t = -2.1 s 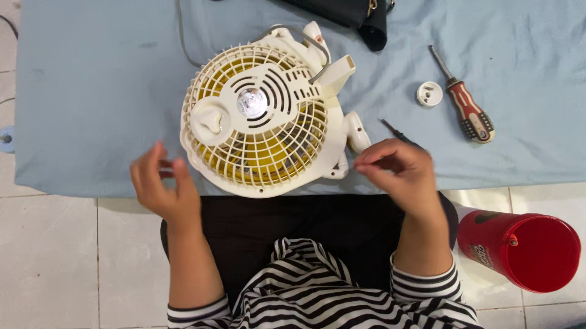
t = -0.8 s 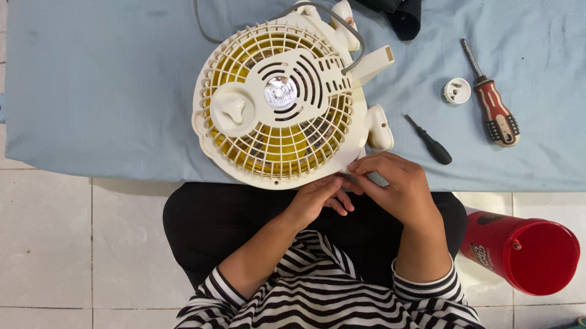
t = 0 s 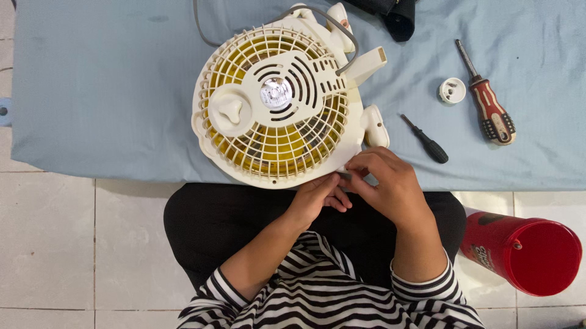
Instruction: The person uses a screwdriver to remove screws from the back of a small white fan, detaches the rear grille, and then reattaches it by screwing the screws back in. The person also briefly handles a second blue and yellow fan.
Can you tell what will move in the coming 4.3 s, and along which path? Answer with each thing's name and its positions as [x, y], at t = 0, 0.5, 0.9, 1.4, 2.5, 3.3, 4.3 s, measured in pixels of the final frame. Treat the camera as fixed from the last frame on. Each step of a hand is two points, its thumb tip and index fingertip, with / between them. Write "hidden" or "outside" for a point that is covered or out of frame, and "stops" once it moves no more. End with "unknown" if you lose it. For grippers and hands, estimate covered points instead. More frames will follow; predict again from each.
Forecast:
small black screwdriver: [427, 142] [427, 142] [427, 142] [424, 152] [388, 155] [381, 165] [364, 172]
left hand: [334, 175]/[349, 179] [335, 173]/[347, 179] [335, 173]/[349, 179] [340, 177]/[349, 179] [345, 177]/[349, 162] [348, 185]/[344, 171] [346, 191]/[347, 173]
right hand: [351, 171]/[355, 162] [344, 174]/[354, 160] [346, 175]/[358, 160] [418, 161]/[426, 139] [376, 157]/[387, 137] [365, 167]/[394, 143] [361, 173]/[372, 163]

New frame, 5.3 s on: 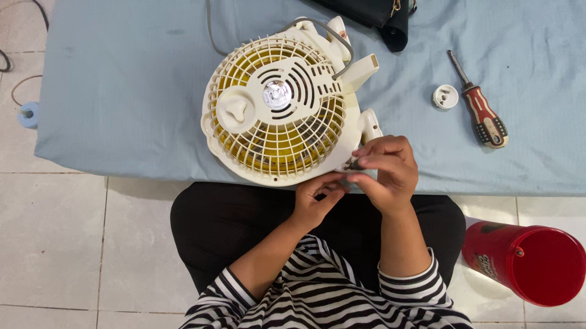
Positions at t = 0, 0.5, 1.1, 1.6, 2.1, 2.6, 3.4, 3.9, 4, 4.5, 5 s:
small black screwdriver: [354, 164] [361, 163] [354, 166] [356, 167] [358, 169] [357, 174] [361, 172] [359, 176] stops
left hand: [341, 192]/[344, 175] [340, 192]/[343, 176] [340, 193]/[343, 177] [340, 192]/[343, 177] [338, 190]/[341, 177] [338, 172]/[350, 167] stops
right hand: [349, 175]/[363, 163] [373, 169]/[371, 163] [356, 172]/[360, 161] [364, 171]/[363, 164] [351, 175]/[367, 167] [361, 183]/[360, 166] [356, 169]/[377, 165] [362, 181]/[364, 178] [355, 183]/[362, 180] [365, 182]/[371, 175] [351, 178]/[368, 176]

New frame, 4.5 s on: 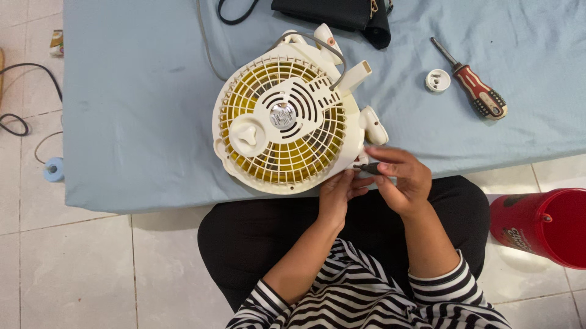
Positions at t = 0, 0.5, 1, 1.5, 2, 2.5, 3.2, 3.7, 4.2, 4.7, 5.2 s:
small black screwdriver: [370, 168] [365, 168] [368, 175] [366, 175] [368, 175] [372, 176] [371, 174] [375, 172] [362, 166] [355, 163] [356, 164]
right hand: [375, 175]/[379, 167] [361, 173]/[377, 169] [373, 179]/[371, 175] [364, 182]/[370, 178] [360, 182]/[380, 177] [371, 188]/[385, 180] [365, 179]/[380, 172] [366, 173]/[387, 166] [378, 174]/[367, 160] [383, 165]/[371, 159] [385, 174]/[373, 163]

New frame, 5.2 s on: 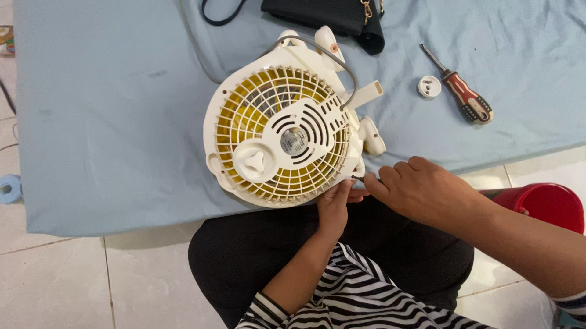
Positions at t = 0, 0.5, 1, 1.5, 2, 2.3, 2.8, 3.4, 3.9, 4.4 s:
small black screwdriver: [364, 179] [363, 182] [369, 191] [370, 189] [363, 182] [362, 181] [372, 185] [360, 177] [360, 176] [365, 183]
right hand: [395, 188]/[383, 178] [386, 195]/[386, 188] [379, 201]/[392, 206] [391, 191]/[399, 191] [385, 192]/[389, 189] [378, 193]/[389, 196] [388, 198]/[399, 192] [383, 185]/[391, 184] [381, 189]/[385, 186] [376, 193]/[386, 192]

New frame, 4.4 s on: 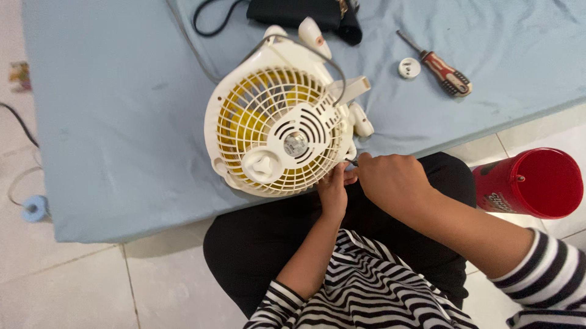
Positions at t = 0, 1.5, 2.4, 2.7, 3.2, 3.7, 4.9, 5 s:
small white fan with yellow blades: [279, 122] [276, 118] [268, 117] [268, 117] [268, 117] [268, 117] [266, 107] [268, 111]
small black screwdriver: [355, 163] [417, 62] [417, 67] [426, 66] [426, 54] [450, 70] [366, 141] [349, 152]
left hand: [340, 163]/[347, 161] [333, 162]/[340, 164] [387, 96]/[387, 74] [386, 95]/[385, 74] [388, 84]/[395, 74] [393, 85]/[392, 64] [247, 182]/[249, 173] [251, 178]/[244, 168]
right hand: [366, 171]/[375, 169] [402, 81]/[420, 58] [407, 79]/[418, 61] [418, 69]/[432, 61] [423, 65]/[433, 57] [429, 67]/[442, 72] [351, 159]/[360, 149] [335, 166]/[338, 159]

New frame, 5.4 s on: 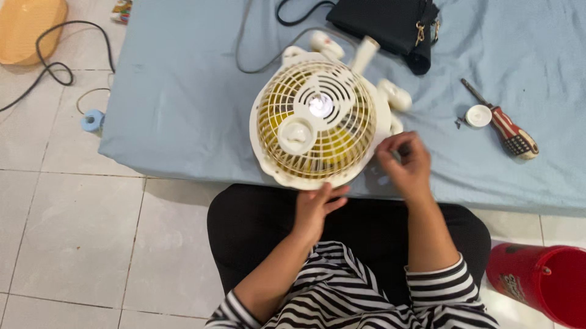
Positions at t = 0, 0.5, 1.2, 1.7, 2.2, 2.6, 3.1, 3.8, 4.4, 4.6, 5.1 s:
small black screwdriver: [402, 151] [401, 165] [388, 183] [382, 186] [388, 181] [408, 163] [412, 161] [387, 154] [379, 153] [374, 151] [373, 148]
left hand: [329, 183]/[333, 172] [345, 175]/[352, 165] [348, 183]/[357, 176] [349, 185]/[358, 179] [349, 185]/[359, 181] [349, 183]/[357, 172] [347, 182]/[355, 171] stops
right hand: [381, 151]/[392, 147] [371, 161]/[392, 161] [364, 163]/[384, 171] [364, 164]/[382, 172] [367, 162]/[384, 168] [405, 163]/[415, 156] [399, 170]/[433, 141] [378, 167]/[411, 149] [368, 164]/[389, 147] [388, 153]/[383, 147] [380, 150]/[382, 142]

